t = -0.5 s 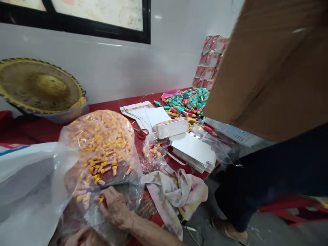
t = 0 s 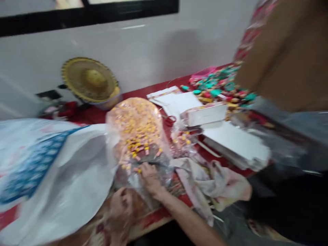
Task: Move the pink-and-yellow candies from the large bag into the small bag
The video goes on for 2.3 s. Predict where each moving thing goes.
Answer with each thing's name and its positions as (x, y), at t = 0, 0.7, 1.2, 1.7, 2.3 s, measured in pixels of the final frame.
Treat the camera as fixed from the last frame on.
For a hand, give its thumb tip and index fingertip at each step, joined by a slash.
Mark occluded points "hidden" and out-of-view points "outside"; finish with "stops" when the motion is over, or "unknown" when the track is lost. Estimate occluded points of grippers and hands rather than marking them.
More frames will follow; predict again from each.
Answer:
pink-and-yellow candy: hidden hidden (98, 198) (135, 185) (130, 187)
left hand: (124, 195)/(123, 191) (99, 163)/(97, 162) (102, 177)/(97, 171) (133, 183)/(132, 185) (130, 186)/(129, 188)
right hand: (137, 172)/(137, 172) (138, 171)/(133, 169) (133, 177)/(130, 179) (142, 173)/(135, 172) (146, 168)/(140, 168)

